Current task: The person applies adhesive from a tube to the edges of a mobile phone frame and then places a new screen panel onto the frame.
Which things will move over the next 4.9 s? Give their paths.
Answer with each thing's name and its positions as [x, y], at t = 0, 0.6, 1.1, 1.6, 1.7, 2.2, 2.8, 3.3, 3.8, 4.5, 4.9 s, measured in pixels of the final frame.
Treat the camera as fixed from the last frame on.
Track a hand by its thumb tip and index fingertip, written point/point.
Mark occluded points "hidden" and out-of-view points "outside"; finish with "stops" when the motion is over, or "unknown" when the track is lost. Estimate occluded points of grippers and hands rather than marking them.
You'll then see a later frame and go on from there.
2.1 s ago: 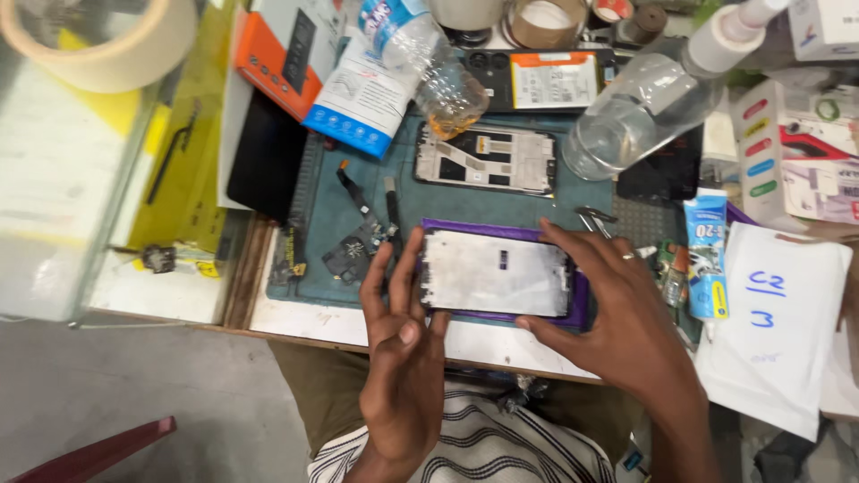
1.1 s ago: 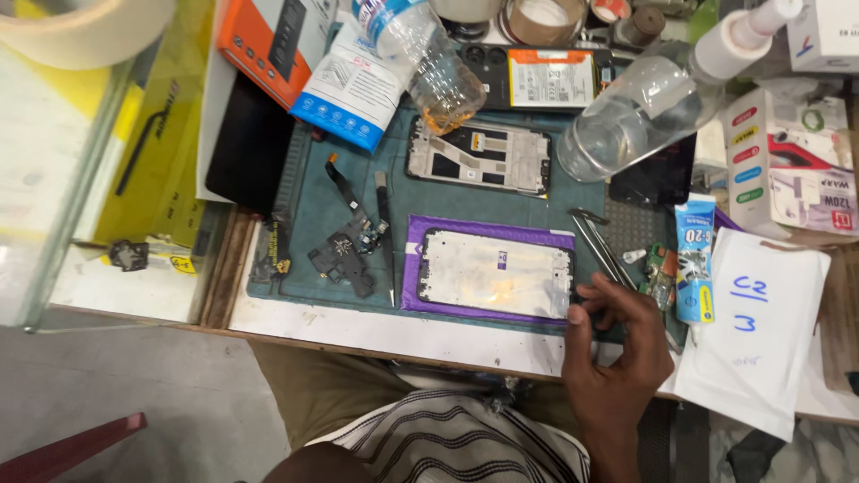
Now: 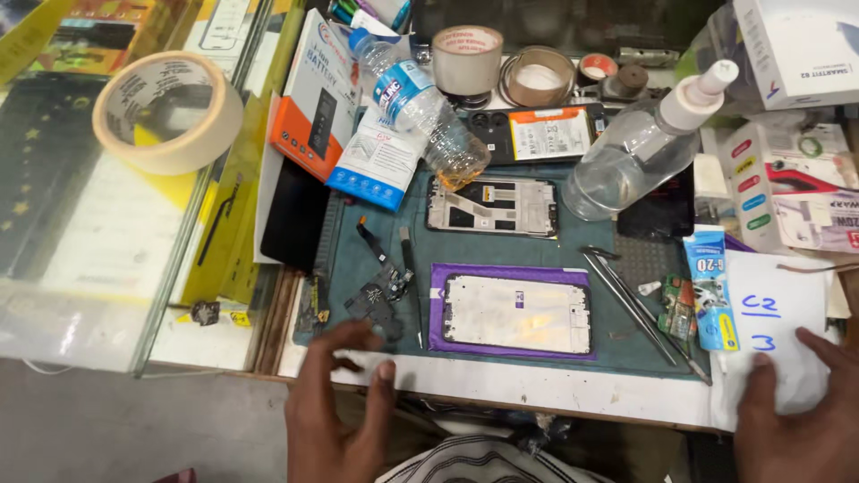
blue and white adhesive tube: [711, 290] [711, 290] [711, 290] [697, 330] [710, 329] [627, 391] [626, 390] [592, 387] [580, 396] [556, 381] [560, 383]
left hand: [386, 361]/[366, 326] [371, 354]/[381, 334] [303, 370]/[324, 355] [496, 407]/[508, 388] [519, 426]/[525, 408] [532, 370]/[531, 314] [531, 407]/[546, 401] [536, 388]/[550, 384] [548, 408]/[541, 366] [532, 386]/[542, 379] [535, 389]/[543, 380]
right hand: [762, 365]/[798, 349] [592, 361]/[618, 316] [515, 378]/[524, 292] [661, 355]/[694, 321] [673, 353]/[695, 331] [702, 381]/[618, 342] [642, 401]/[616, 314] [591, 388]/[580, 301] [582, 380]/[567, 309] [534, 399]/[539, 352] [533, 401]/[540, 349]

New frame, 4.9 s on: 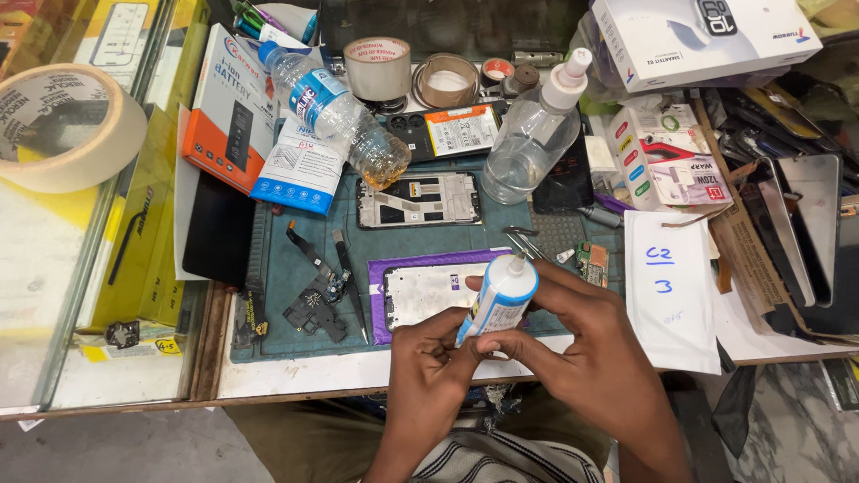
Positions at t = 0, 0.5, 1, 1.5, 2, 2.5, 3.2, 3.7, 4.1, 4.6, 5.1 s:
blue and white adhesive tube: [501, 301] [508, 315] [505, 331] [501, 338] [498, 341] [499, 340] [485, 341] [482, 340] [512, 347] [471, 340] [581, 328]
left hand: [492, 337]/[498, 329] [503, 356]/[513, 343] [504, 373]/[511, 364] [499, 379]/[510, 370] [495, 380]/[508, 373] [498, 384]/[508, 380] [491, 381]/[498, 375] [488, 380]/[495, 372] [495, 388]/[502, 383] [464, 384]/[444, 373] [553, 374]/[555, 355]
right hand: [487, 341]/[489, 292] [515, 319]/[525, 248] [532, 299]/[539, 254] [534, 299]/[540, 245] [535, 299]/[540, 245] [530, 300]/[533, 243] [516, 307]/[519, 237] [518, 307]/[523, 248] [602, 307]/[639, 262] [720, 419]/[781, 359] [681, 418]/[666, 343]

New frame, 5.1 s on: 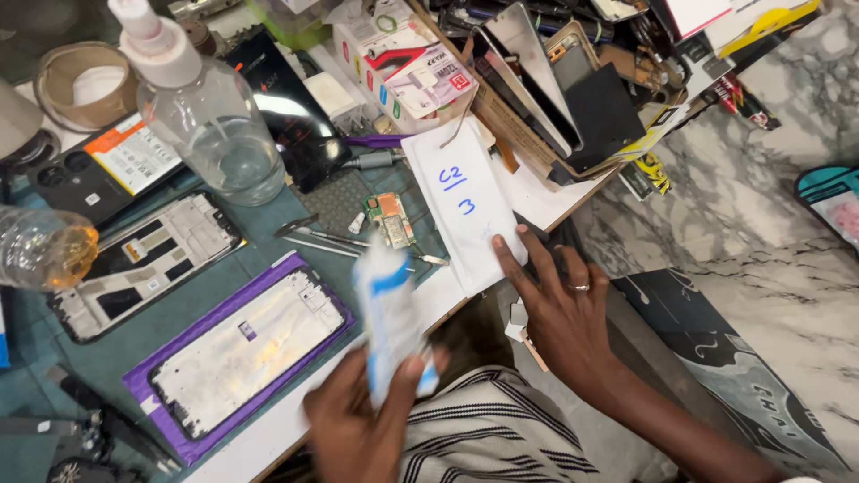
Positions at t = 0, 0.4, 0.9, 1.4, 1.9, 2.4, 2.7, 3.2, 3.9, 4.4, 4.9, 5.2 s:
phone frame with silver plate and black rim: [246, 354] [246, 354] [246, 354] [246, 354] [246, 354] [246, 354] [246, 354] [246, 354] [242, 369] [272, 385] [264, 471] [260, 476]
blue and white adhesive tube: [393, 322] [472, 196] [474, 194] [471, 201] [363, 321] [320, 345] [324, 329] [382, 296] [388, 215] [360, 304] [397, 320] [428, 309]
left hand: [414, 363]/[409, 337] [486, 227]/[492, 219] [491, 234]/[493, 223] [490, 231]/[492, 217] [399, 383]/[391, 359] [343, 394]/[347, 369] [350, 404]/[346, 368] [371, 388]/[346, 368] [251, 437]/[123, 387] [207, 380]/[189, 344] [176, 473]/[151, 422] [170, 477]/[148, 429]
right hand: [549, 292]/[500, 242] [553, 308]/[515, 256] [537, 328]/[531, 277] [542, 347]/[536, 284] [390, 352]/[379, 324] [332, 392]/[309, 370] [343, 378]/[322, 357] [434, 309]/[386, 262] [442, 204]/[387, 228] [388, 286]/[340, 267] [415, 307]/[387, 267] [409, 277]/[394, 285]

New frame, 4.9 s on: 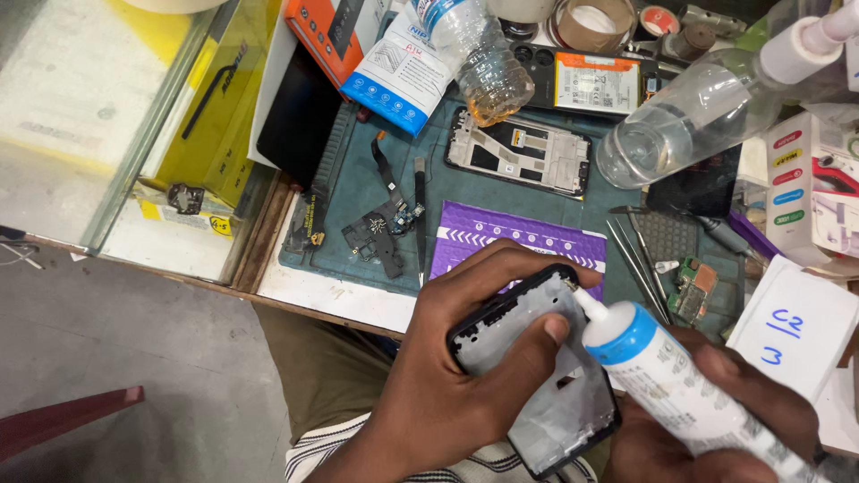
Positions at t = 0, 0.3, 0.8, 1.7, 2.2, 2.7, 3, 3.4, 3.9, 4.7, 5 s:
phone frame with silver plate and black rim: [540, 373] [525, 370] [519, 375] [512, 386] [511, 387] [509, 387] [509, 389] [509, 388] [513, 285] [503, 289] [503, 289]
blue and white adhesive tube: [685, 392] [638, 394] [636, 398] [630, 407] [628, 404] [622, 402] [622, 402] [621, 397] [631, 321] [609, 305] [597, 301]
left hand: [564, 326]/[586, 283] [541, 319]/[566, 281] [533, 322]/[560, 287] [525, 338]/[551, 300] [526, 335]/[542, 287] [525, 338]/[544, 300] [526, 345]/[527, 283] [526, 340]/[539, 304] [509, 270]/[459, 187] [636, 353]/[597, 274] [618, 336]/[592, 277]
right hand: [753, 413]/[706, 350] [668, 363]/[617, 345] [659, 364]/[614, 355] [637, 388]/[612, 366] [633, 400]/[630, 349] [630, 430]/[646, 370] [645, 411]/[658, 377] [653, 405]/[666, 368] [735, 350]/[611, 280] [620, 327]/[572, 304] [598, 324]/[551, 297]

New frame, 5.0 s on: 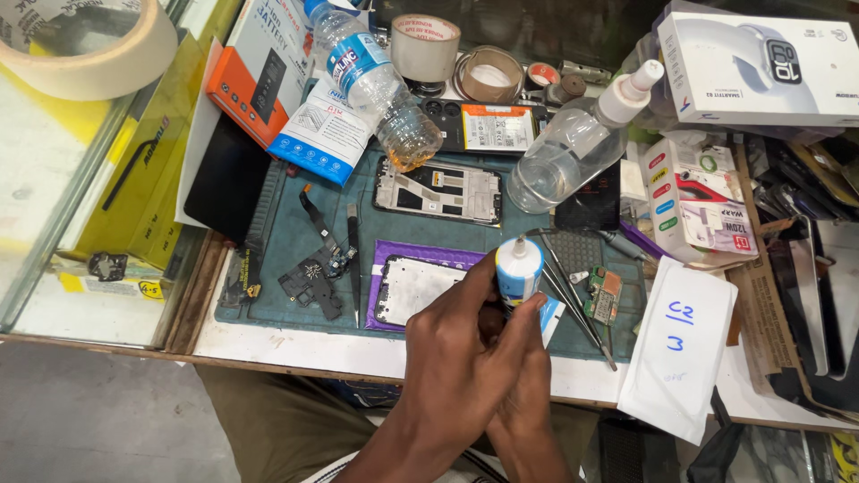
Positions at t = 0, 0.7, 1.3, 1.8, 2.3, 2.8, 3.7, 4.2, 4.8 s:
blue and white adhesive tube: [526, 282] [542, 302] [524, 353] [673, 470] [617, 474] [600, 480] outside outside outside
left hand: [538, 304]/[512, 258] [453, 319]/[439, 271] [440, 317]/[429, 295] [601, 409]/[612, 364] [612, 393]/[616, 360] [616, 383]/[610, 362] [621, 460]/[634, 437] [644, 437]/[651, 441] [657, 446]/[658, 449]
right hand: [535, 305]/[492, 288] [588, 322]/[538, 266] [528, 387]/[541, 322] outside/[701, 458] outside/[636, 456] outside/[614, 460] outside outside outside

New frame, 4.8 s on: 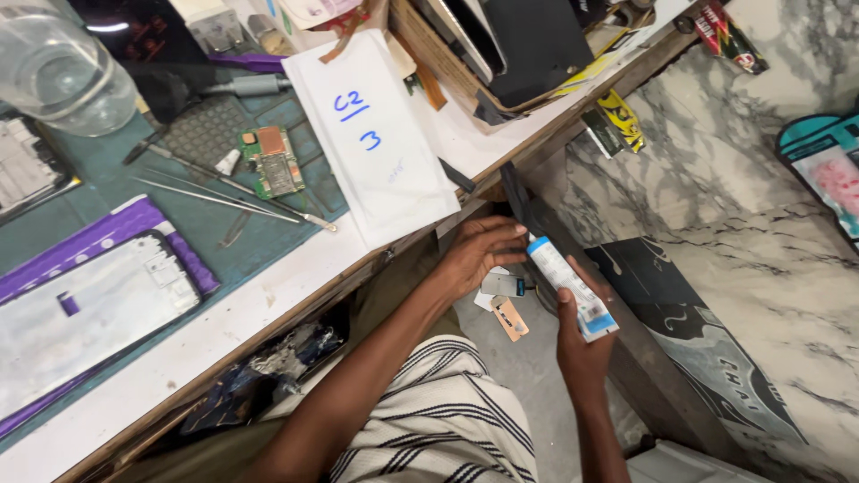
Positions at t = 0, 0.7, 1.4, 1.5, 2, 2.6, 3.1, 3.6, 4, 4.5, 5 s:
phone frame with silver plate and black rim: [74, 326] [74, 326] [74, 326] [74, 326] [74, 326] [74, 326] [74, 326] [100, 374] [107, 378] [106, 368] [109, 369]
blue and white adhesive tube: [570, 286] [599, 297] [679, 355] [710, 383] [709, 308] [393, 231] [316, 262] [234, 275] [184, 308] stops
white packet marked C2/3: [372, 138] [372, 138] [599, 270] [588, 273] [482, 206] hidden hidden hidden hidden hidden hidden
left hand: [518, 231]/[522, 232] [358, 176]/[306, 156] [584, 295]/[608, 278] [590, 300]/[601, 281] [529, 275]/[525, 245] outside [159, 466]/outside [49, 455]/outside outside outside outside
right hand: [560, 289]/[570, 263] [598, 302]/[608, 277] [680, 355]/[681, 336] [711, 380]/[710, 361] [695, 319]/[706, 295] [398, 218]/[364, 202] [362, 205]/[291, 253] [232, 264]/[206, 245] [155, 315]/[169, 255] [150, 313]/[184, 255] [146, 322]/[176, 252]

